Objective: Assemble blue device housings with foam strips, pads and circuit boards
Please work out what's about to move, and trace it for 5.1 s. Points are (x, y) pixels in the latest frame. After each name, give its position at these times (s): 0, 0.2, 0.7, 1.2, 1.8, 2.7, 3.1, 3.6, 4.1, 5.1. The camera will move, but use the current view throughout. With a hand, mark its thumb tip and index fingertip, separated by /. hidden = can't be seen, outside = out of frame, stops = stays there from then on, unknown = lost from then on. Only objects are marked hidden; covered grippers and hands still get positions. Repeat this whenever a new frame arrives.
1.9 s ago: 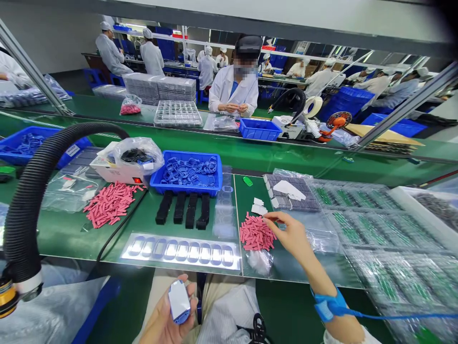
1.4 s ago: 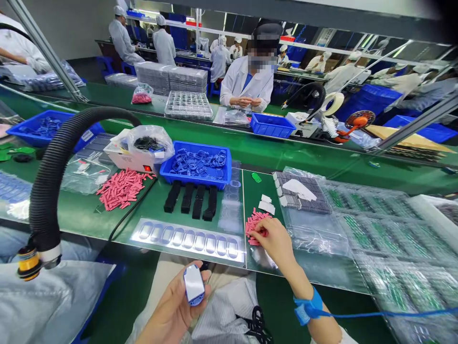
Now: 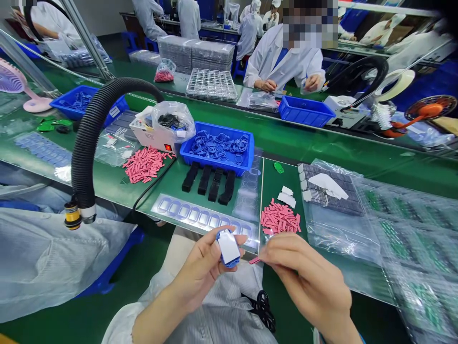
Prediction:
blue device housing with display: (228, 247) (231, 250) (233, 252) (236, 248) (234, 249) (237, 254) (236, 262) (233, 256) stops
pink foam strip: (254, 260) (246, 260) (244, 264) (248, 259) (248, 254) (251, 259) hidden hidden hidden hidden
left hand: (222, 242)/(232, 228) (224, 246)/(235, 231) (230, 251)/(236, 231) (232, 252)/(233, 229) (227, 261)/(226, 232) (234, 269)/(233, 237) (229, 273)/(246, 266) (231, 244)/(242, 252) (233, 244)/(247, 249) (234, 246)/(243, 249)
right hand: (274, 257)/(262, 261) (266, 257)/(251, 259) (268, 275)/(246, 262) (260, 279)/(249, 261) (241, 267)/(247, 240) (243, 267)/(249, 245) (237, 269)/(241, 255) (224, 272)/(233, 235) (231, 263)/(234, 235) (232, 277)/(238, 230)

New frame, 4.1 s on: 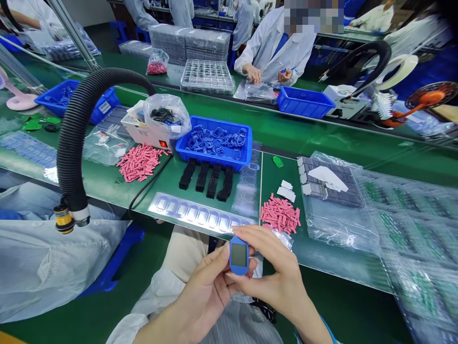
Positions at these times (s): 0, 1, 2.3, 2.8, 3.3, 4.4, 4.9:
blue device housing with display: (239, 255) (237, 255) (228, 241) (234, 242) (243, 243) (263, 183) (241, 208)
blue-rimmed clear screen cover: hidden hidden hidden hidden (275, 209) hidden (263, 153)
left hand: (232, 244)/(247, 249) (233, 246)/(243, 248) (226, 235)/(228, 231) unknown
right hand: (230, 262)/(233, 235) (232, 278)/(238, 229) (232, 266)/(238, 230) (281, 232)/(272, 222) (272, 219)/(275, 195) (279, 138)/(275, 139) (264, 154)/(256, 155)

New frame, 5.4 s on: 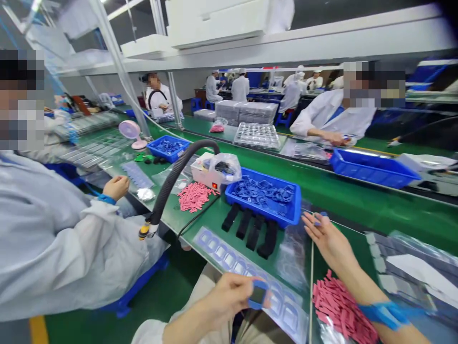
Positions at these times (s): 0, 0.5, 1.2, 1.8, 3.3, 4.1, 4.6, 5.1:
blue device housing with display: (258, 293) (149, 255) (122, 273) (119, 282) (294, 291) (290, 294) (289, 295) (296, 290)
blue-rimmed clear screen cover: (320, 219) (238, 236) (140, 257) (146, 250) (355, 323) (373, 343) (303, 303) (301, 294)
left hand: (254, 285)/(262, 287) (142, 251)/(150, 247) (119, 275)/(123, 264) (121, 284)/(122, 271) (280, 278)/(302, 281) (281, 285)/(289, 279) (287, 304)/(288, 287) (291, 307)/(299, 281)

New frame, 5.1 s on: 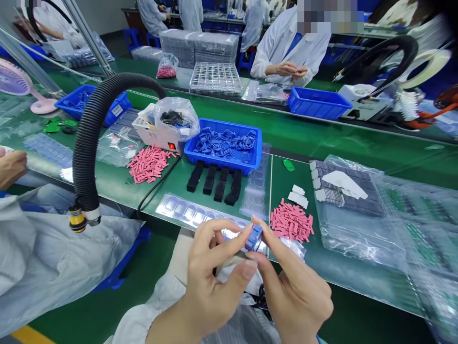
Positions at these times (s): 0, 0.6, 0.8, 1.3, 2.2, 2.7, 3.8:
blue device housing with display: (253, 238) (256, 268) (257, 266) (254, 267) (269, 259) (267, 262) (267, 258)
left hand: (248, 256)/(255, 229) (243, 273)/(265, 266) (248, 271)/(259, 254) (247, 262)/(257, 263) (257, 261)/(268, 257) (260, 267)/(271, 263) (265, 261)/(268, 252)
right hand: (255, 250)/(270, 227) (265, 266)/(257, 266) (265, 267)/(257, 265) (265, 270)/(258, 269) (276, 263)/(276, 253) (274, 265)/(274, 263) (261, 261)/(264, 254)

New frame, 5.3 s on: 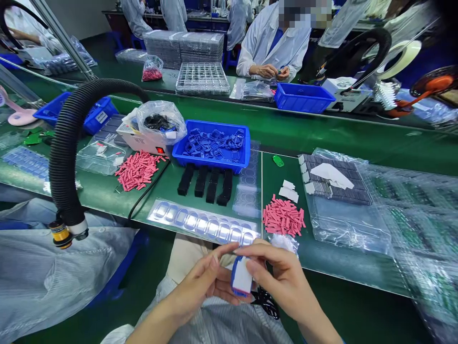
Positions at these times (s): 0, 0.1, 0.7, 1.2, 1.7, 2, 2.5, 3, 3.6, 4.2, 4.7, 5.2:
blue device housing with display: (242, 276) (236, 284) (215, 274) (210, 242) (217, 252) (215, 249) (219, 252) (222, 253) (220, 249) (218, 246) (221, 249) (220, 245)
pink foam strip: (240, 291) (235, 301) (220, 286) (217, 251) (224, 264) (224, 254) hidden hidden hidden hidden hidden hidden
green circuit board: (278, 161) (278, 161) (276, 158) (227, 227) (237, 241) (243, 238) (224, 250) (225, 253) (224, 251) (219, 253) (220, 257) (220, 251)
left hand: (222, 261)/(239, 243) (223, 258)/(243, 246) (204, 259)/(219, 255) (197, 234)/(212, 225) (207, 243)/(222, 234) (204, 246)/(218, 233) (218, 261)/(216, 239) (223, 261)/(218, 240) (226, 258)/(219, 245) (213, 252)/(215, 235) (212, 259)/(220, 241) (210, 244)/(218, 231)
right hand: (245, 257)/(234, 253) (238, 266)/(224, 265) (278, 152)/(282, 151) (246, 235)/(233, 231) (241, 249)/(235, 232) (239, 249)/(238, 230) (230, 264)/(219, 234) (234, 262)/(220, 239) (240, 257)/(226, 242) (228, 248)/(226, 243) (229, 248)/(221, 247) (228, 251)/(219, 242)

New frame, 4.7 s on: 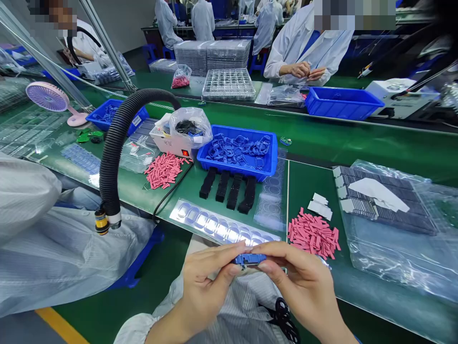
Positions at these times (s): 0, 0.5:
left hand: (240, 267)/(250, 250) (238, 252)/(246, 239)

